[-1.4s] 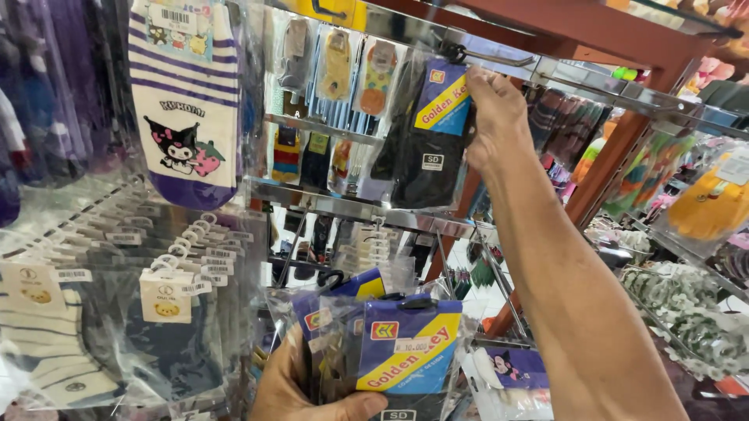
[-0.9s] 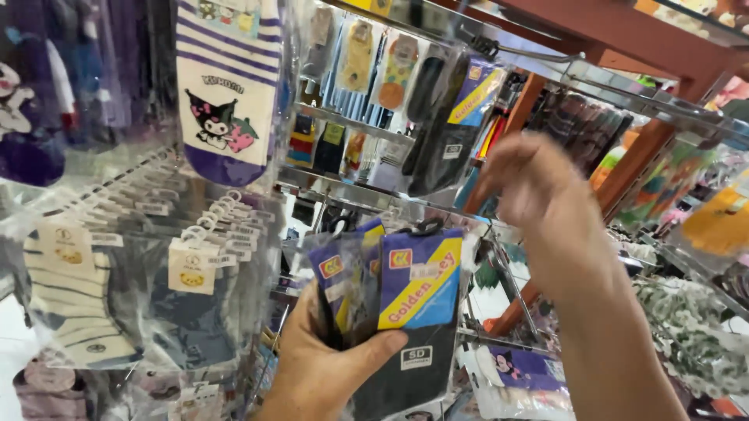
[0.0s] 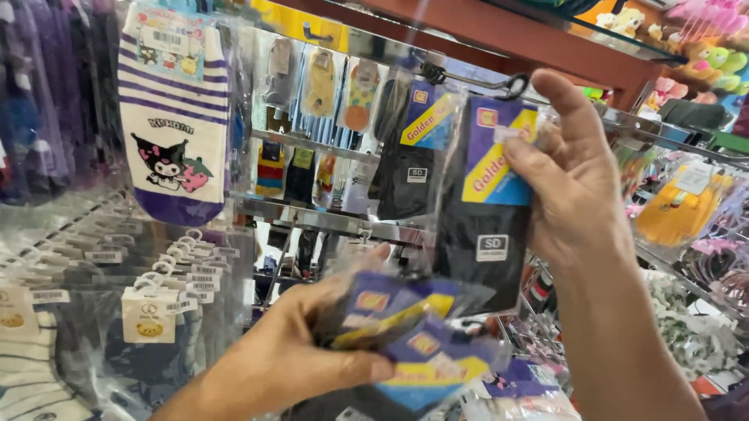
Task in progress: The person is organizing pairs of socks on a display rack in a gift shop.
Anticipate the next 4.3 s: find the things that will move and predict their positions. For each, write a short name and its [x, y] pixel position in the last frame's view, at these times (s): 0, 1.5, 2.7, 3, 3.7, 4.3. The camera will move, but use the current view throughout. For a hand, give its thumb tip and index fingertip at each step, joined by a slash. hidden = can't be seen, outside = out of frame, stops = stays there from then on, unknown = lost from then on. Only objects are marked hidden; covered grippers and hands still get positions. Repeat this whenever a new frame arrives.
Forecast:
Golden Key black sock pack: [491, 205] [457, 115] hidden hidden hidden hidden
Golden Key black sock pack: [404, 380] [400, 243] [455, 159] [449, 152] [455, 115] [455, 115]
Golden Key black sock pack: [374, 322] [365, 187] [384, 206] [376, 199] [487, 185] [495, 190]
left hand: [386, 364]/[402, 298] [403, 207]/[384, 174] [409, 199]/[403, 194] [398, 190]/[394, 182] [475, 171]/[476, 113] [486, 169]/[484, 124]
right hand: [516, 142]/[537, 83] [440, 170]/[462, 130] [480, 86]/[494, 66] [475, 87]/[489, 66] [523, 142]/[586, 83] [542, 138]/[564, 90]

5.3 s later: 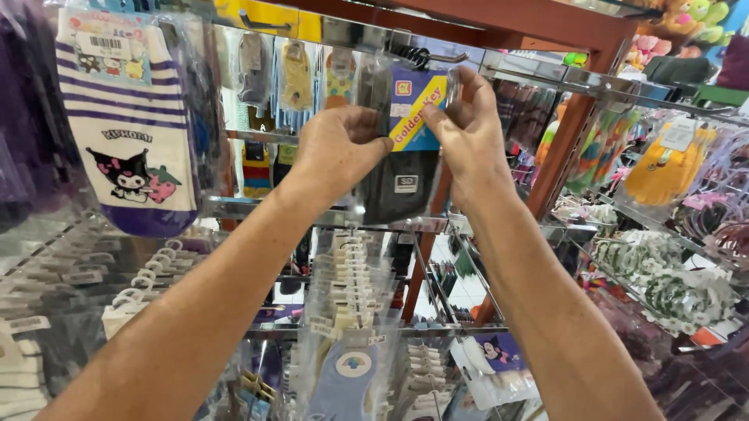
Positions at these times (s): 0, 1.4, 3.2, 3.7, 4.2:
Golden Key black sock pack: [407, 143] [402, 149] [361, 177] hidden hidden
left hand: [388, 143]/[375, 117] [374, 97]/[366, 75] unknown
right hand: [428, 108]/[462, 72] [441, 82]/[442, 67] outside outside outside

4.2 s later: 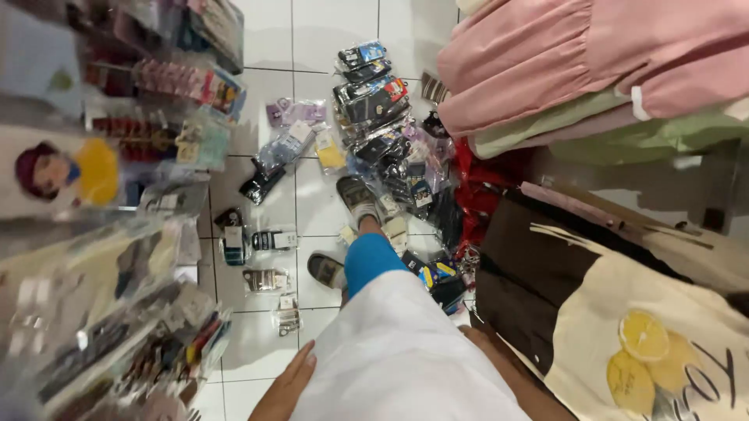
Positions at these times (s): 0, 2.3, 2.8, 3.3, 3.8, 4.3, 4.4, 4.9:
plastic-bagged bundle of black socks: hidden [487, 145] [498, 173] [502, 219] [412, 259] [340, 236] [331, 240] [335, 230]
right hand: [455, 321]/[458, 316] [471, 163]/[503, 146] [487, 185]/[502, 178] [493, 222]/[508, 216] [471, 252]/[443, 244] [415, 209]/[389, 204] [388, 210]/[363, 204] [374, 211]/[367, 208]

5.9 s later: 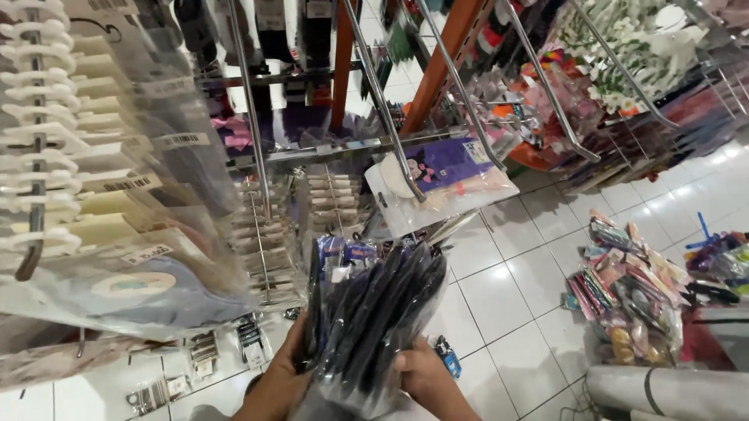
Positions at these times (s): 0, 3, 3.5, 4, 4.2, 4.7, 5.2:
plastic-bagged bundle of black socks: [369, 322] hidden hidden [374, 202] stops

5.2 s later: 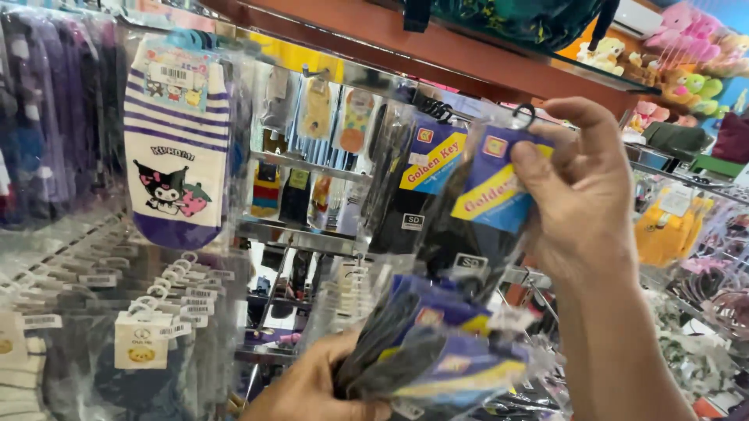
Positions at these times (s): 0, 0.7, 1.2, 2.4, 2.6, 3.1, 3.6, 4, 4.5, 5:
Golden Key black sock pack: [486, 210] [455, 177] [451, 164] [438, 174] [438, 174] hidden hidden hidden hidden hidden
Golden Key black sock pack: [343, 306] [420, 313] [407, 312] [496, 235] [491, 209] [465, 171] [454, 160] [447, 157] [448, 149] [448, 149]
Golden Key black sock pack: hidden hidden hidden [437, 359] [439, 321] [422, 280] [423, 258] [419, 258] [415, 258] [446, 244]
Golden Key black sock pack: hidden hidden hidden [404, 296] [405, 260] [391, 233] [393, 222] [389, 218] [383, 222] [370, 239]
right hand: [525, 150]/[558, 109] [467, 131]/[484, 101] [471, 145]/[506, 104] [541, 183]/[567, 136] [533, 146]/[540, 126] [492, 112]/[493, 101] [475, 108]/[478, 97] [465, 111]/[470, 102] [475, 170]/[489, 148] [482, 185]/[483, 162]

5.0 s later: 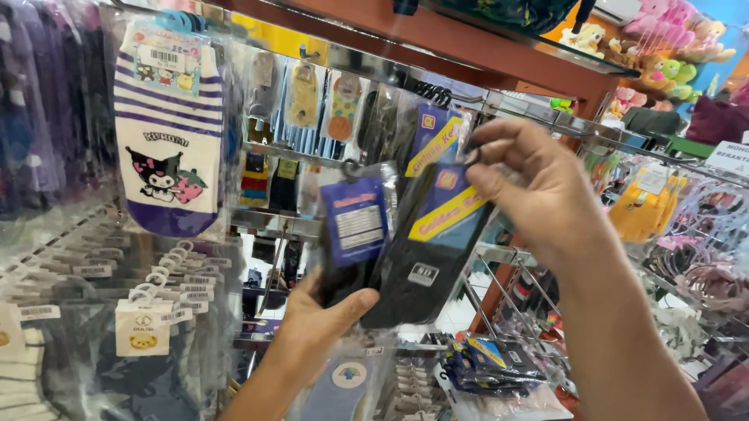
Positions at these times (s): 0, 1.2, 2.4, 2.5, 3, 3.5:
Golden Key black sock pack: [433, 243] [437, 183] [443, 167] [443, 167] [443, 167] hidden
Golden Key black sock pack: [355, 240] [386, 258] [471, 262] [469, 254] [473, 228] [453, 194]
left hand: [371, 298]/[364, 270] [385, 286]/[391, 274] [468, 373]/[427, 271] [461, 352]/[413, 253] [458, 281]/[445, 235] [444, 245]/[425, 202]
right hand: [467, 181]/[468, 157] [463, 116]/[465, 97] [495, 243]/[519, 185] [520, 217]/[535, 167] [528, 144]/[527, 121] [490, 110]/[491, 96]

